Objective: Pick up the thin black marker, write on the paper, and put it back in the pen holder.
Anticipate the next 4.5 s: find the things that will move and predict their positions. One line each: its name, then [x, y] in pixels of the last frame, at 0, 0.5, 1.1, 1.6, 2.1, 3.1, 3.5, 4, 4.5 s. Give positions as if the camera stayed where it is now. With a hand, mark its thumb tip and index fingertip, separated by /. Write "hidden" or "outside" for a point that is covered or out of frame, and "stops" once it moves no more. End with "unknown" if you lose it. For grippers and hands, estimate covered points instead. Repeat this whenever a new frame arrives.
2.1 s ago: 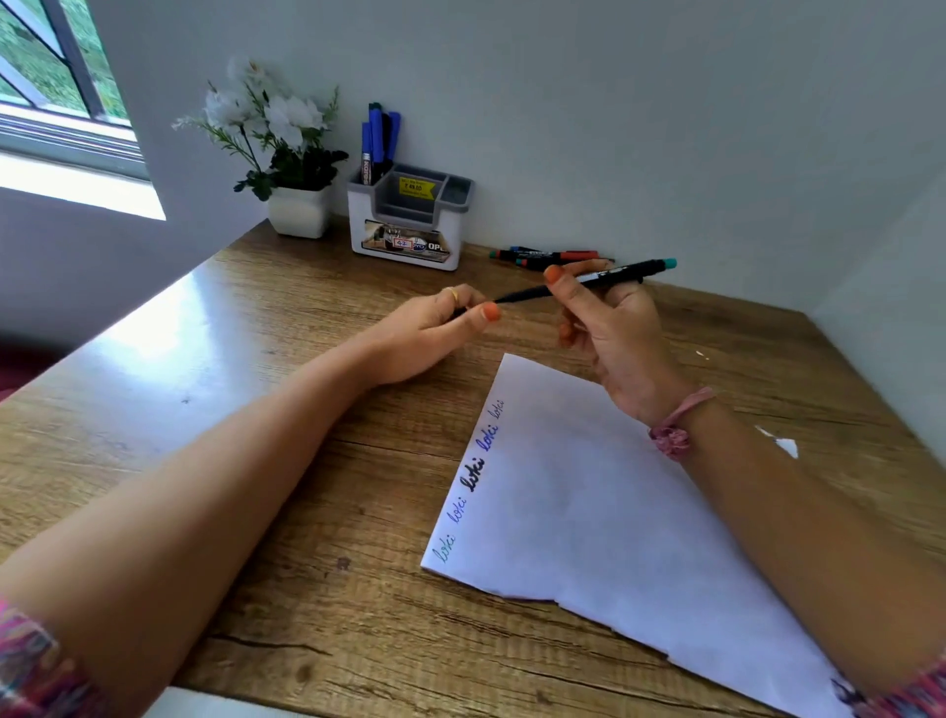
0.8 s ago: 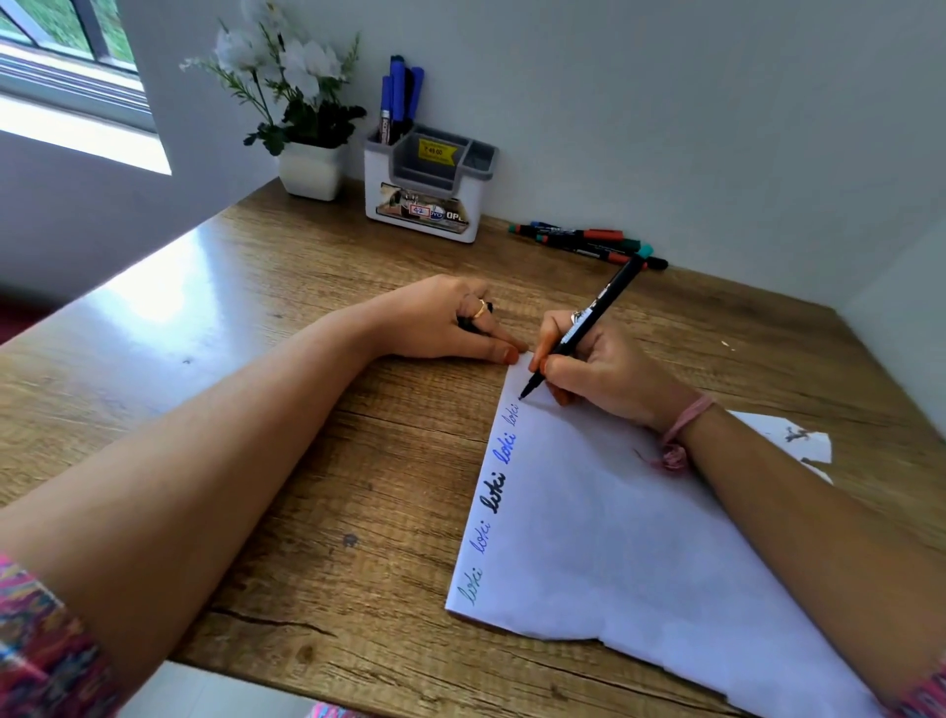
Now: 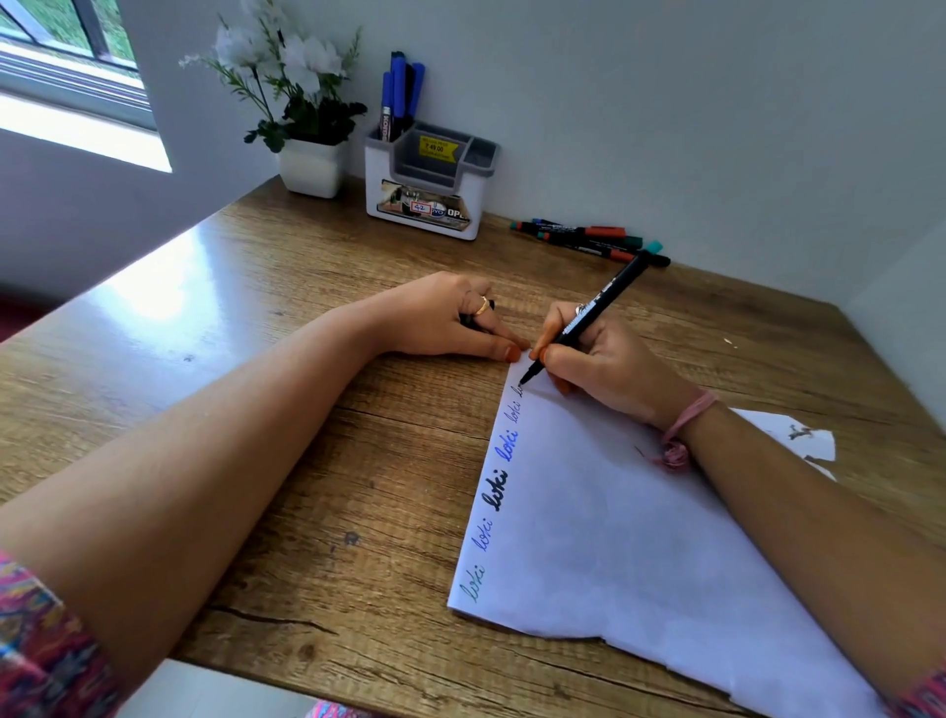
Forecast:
thin black marker with teal end: [591, 312] [593, 308] [595, 306] [595, 306] [622, 310] [566, 313] [569, 310] [457, 208] [465, 45]
left hand: [518, 350]/[533, 339] [517, 349]/[532, 340] [518, 350]/[531, 339] [518, 352]/[541, 329] [494, 312]/[508, 289] [507, 317]/[531, 308] [504, 319]/[529, 293] [420, 170]/[408, 145] outside
right hand: [541, 356]/[545, 350] [539, 351]/[545, 347] [545, 348]/[550, 345] [542, 346]/[546, 345] [575, 303]/[559, 298] [537, 321]/[535, 303] [534, 321]/[535, 300] [530, 332]/[523, 329] [527, 332]/[522, 331]

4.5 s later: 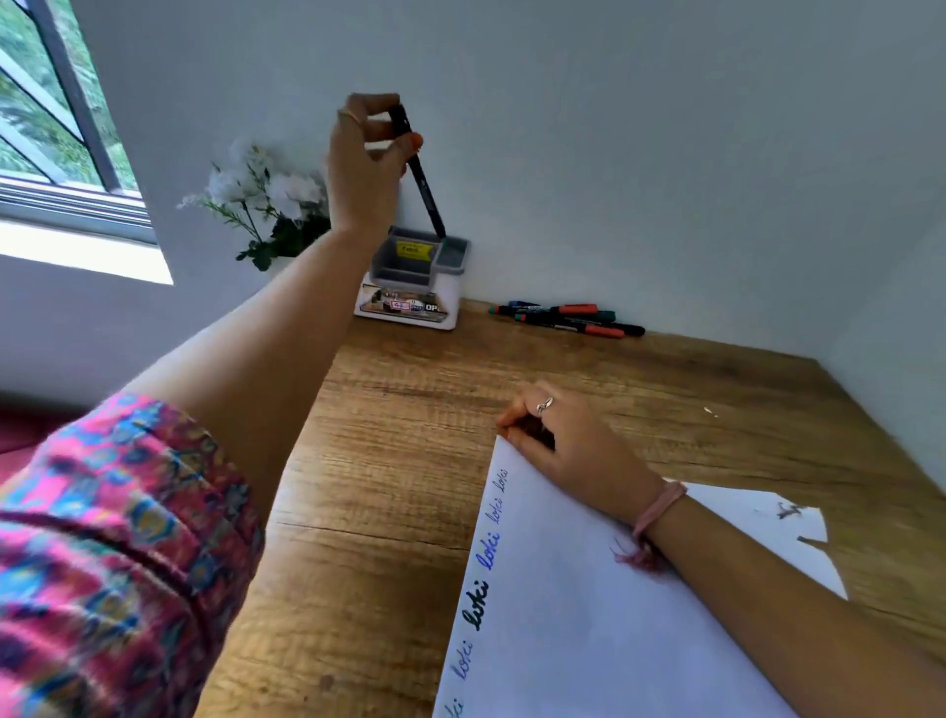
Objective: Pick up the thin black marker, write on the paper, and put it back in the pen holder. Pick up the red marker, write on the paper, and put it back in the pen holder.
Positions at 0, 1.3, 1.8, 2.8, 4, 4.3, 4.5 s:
thin black marker with teal end: [421, 181] [449, 234] stops
red-capped marker with teal end: [553, 308] [553, 308] [553, 309] [469, 347] [556, 356] [558, 361] [556, 364]
left hand: [414, 141]/[396, 111] [539, 258]/[544, 246] [496, 303]/[507, 292] [474, 284]/[468, 267] [530, 387]/[531, 397] [535, 382]/[523, 394] [538, 382]/[524, 392]
right hand: [504, 426]/[499, 425] [505, 425]/[502, 425] [504, 426]/[500, 425] [507, 424]/[506, 401] [511, 366]/[503, 381] [520, 375]/[496, 381] [519, 376]/[501, 375]

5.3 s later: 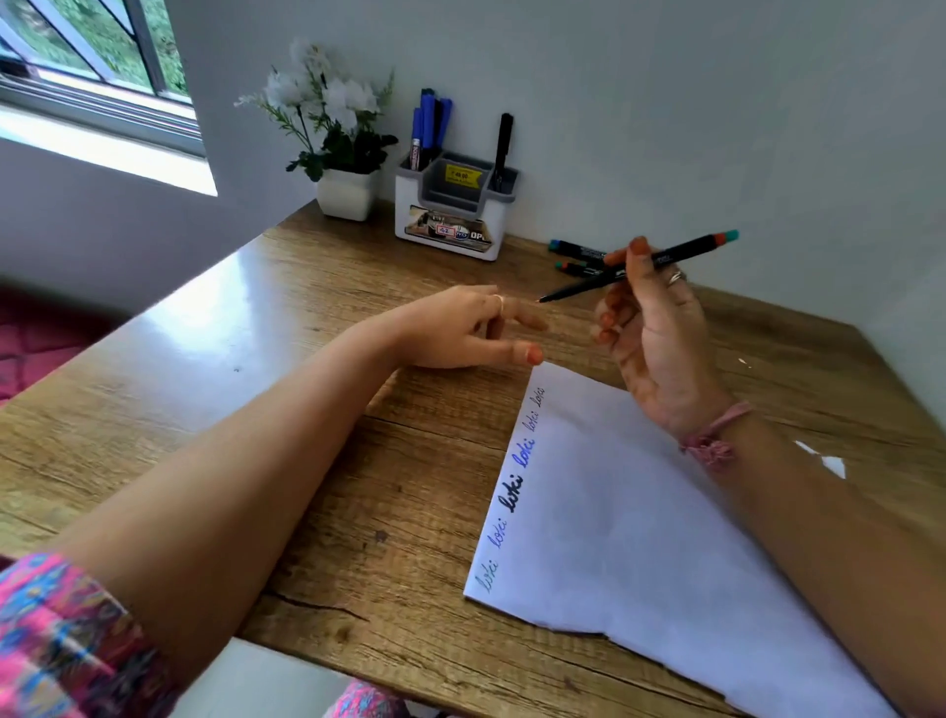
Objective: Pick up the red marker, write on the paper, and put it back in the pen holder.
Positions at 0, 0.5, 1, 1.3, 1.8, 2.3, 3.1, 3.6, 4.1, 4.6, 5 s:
red-capped marker with teal end: [639, 266] [606, 382] [643, 527] [633, 495] [627, 490] [630, 488] [635, 476] [637, 474] [659, 434] [667, 401] [637, 395]
left hand: [543, 350]/[548, 325] [536, 405]/[560, 355] [539, 417]/[561, 365] [539, 417]/[560, 366] [539, 414]/[559, 365] [541, 415]/[558, 364] [540, 416]/[558, 367] [539, 415]/[557, 366] [462, 352]/[520, 316] [511, 357]/[537, 346] [527, 358]/[545, 350]
right hand: [635, 244]/[605, 260] [592, 354]/[572, 394] [542, 571]/[523, 553] [545, 573]/[535, 565] [537, 573]/[532, 570] [543, 565]/[535, 563] [544, 554]/[543, 548] [540, 550]/[538, 543] [578, 475]/[578, 463] [634, 382]/[634, 375] [614, 390]/[611, 379]

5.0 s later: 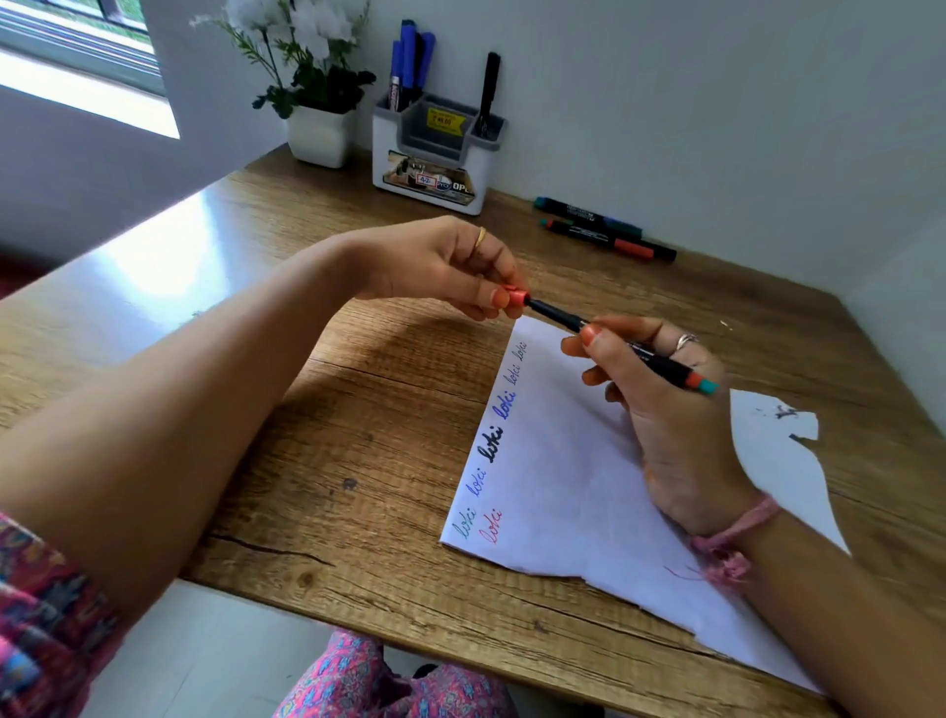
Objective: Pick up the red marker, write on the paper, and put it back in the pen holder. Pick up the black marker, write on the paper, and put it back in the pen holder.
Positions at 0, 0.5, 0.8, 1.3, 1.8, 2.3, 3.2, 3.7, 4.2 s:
red-capped marker with teal end: [618, 342] [602, 353] [596, 335] [440, 156] [480, 19] [497, 93] stops
left hand: [507, 304]/[526, 297] [525, 317]/[550, 316] [520, 293]/[544, 282] [427, 90]/[413, 71] outside [505, 68]/[498, 50] [518, 86]/[465, 58] [570, 104]/[556, 59] [575, 216]/[562, 198]
right hand: [595, 335]/[593, 324] [563, 356]/[573, 318] [561, 346]/[569, 304] [533, 387]/[533, 336] [549, 389]/[535, 324] [569, 392]/[532, 315] [537, 380]/[526, 397] [566, 385]/[536, 310] [563, 381]/[535, 308]

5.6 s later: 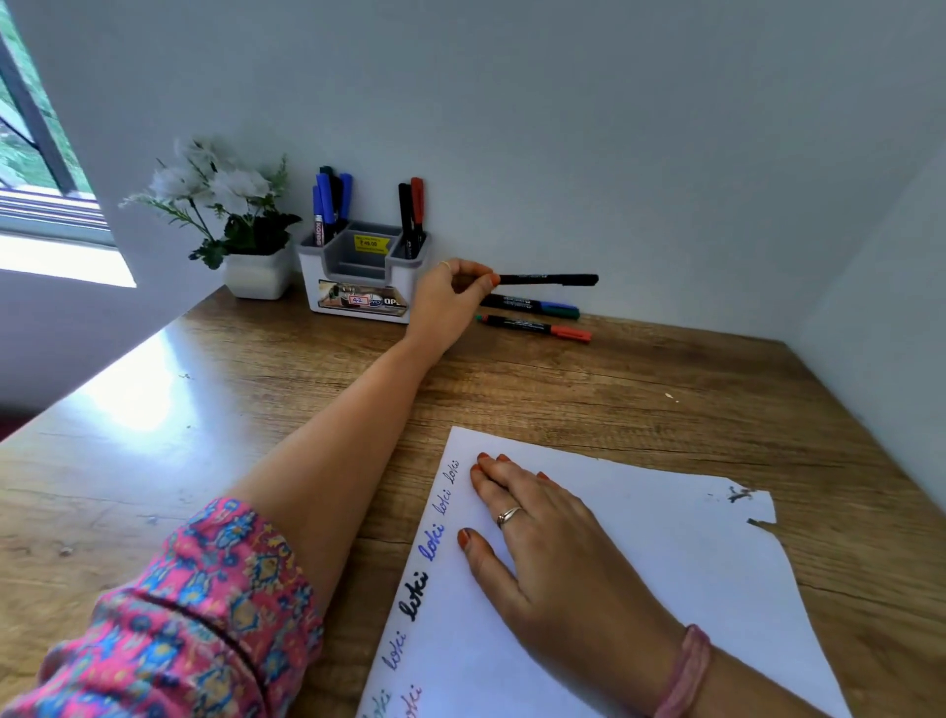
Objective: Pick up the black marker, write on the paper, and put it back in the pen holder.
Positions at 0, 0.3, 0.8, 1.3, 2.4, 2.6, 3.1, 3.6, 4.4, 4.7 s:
black marker with teal end: [535, 280] [493, 297] [394, 414] [479, 494] [565, 433] [550, 443] [527, 528] [512, 544] [512, 536] [516, 534]
left hand: [495, 278]/[489, 274] [443, 283]/[444, 277] [376, 304]/[391, 302] [466, 364]/[478, 368] [466, 386]/[490, 431] [450, 431]/[449, 423] [454, 478]/[469, 431] stops
right hand: [465, 533]/[456, 444] [455, 526]/[459, 441] [537, 424]/[551, 428] [463, 482]/[458, 492] [535, 422]/[510, 414] [528, 431]/[501, 433] [458, 590]/[438, 572] [449, 635]/[438, 629] [448, 632]/[434, 629] [449, 627]/[438, 626]

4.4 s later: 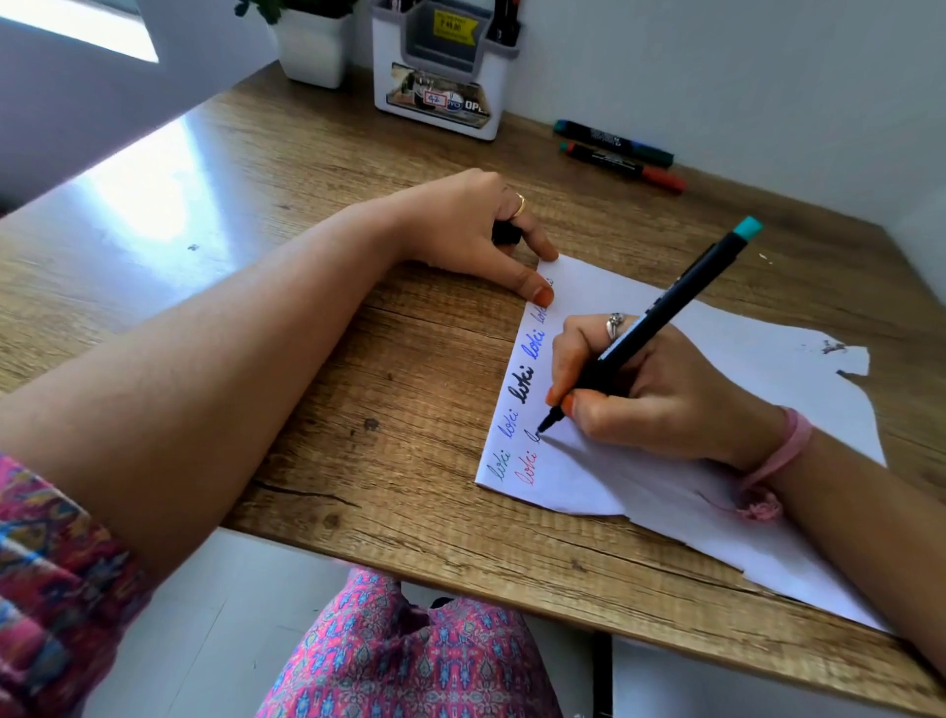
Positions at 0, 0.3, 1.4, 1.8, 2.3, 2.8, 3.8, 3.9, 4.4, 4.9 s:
black marker with teal end: [650, 324] [654, 324] [662, 316] [685, 303] [704, 258] [649, 264] [492, 69] [479, 6] outside outside
left hand: [554, 289]/[562, 252] [555, 288]/[563, 251] [553, 288]/[563, 253] [558, 260]/[577, 223] [547, 235]/[579, 206] [563, 246]/[584, 230] [458, 5]/outside outside outside outside
right hand: [562, 411]/[557, 401] [561, 408]/[558, 401] [566, 391]/[563, 389] [577, 366]/[571, 362] [656, 235]/[657, 220] [608, 254]/[611, 234] [580, 304]/[571, 298] stops

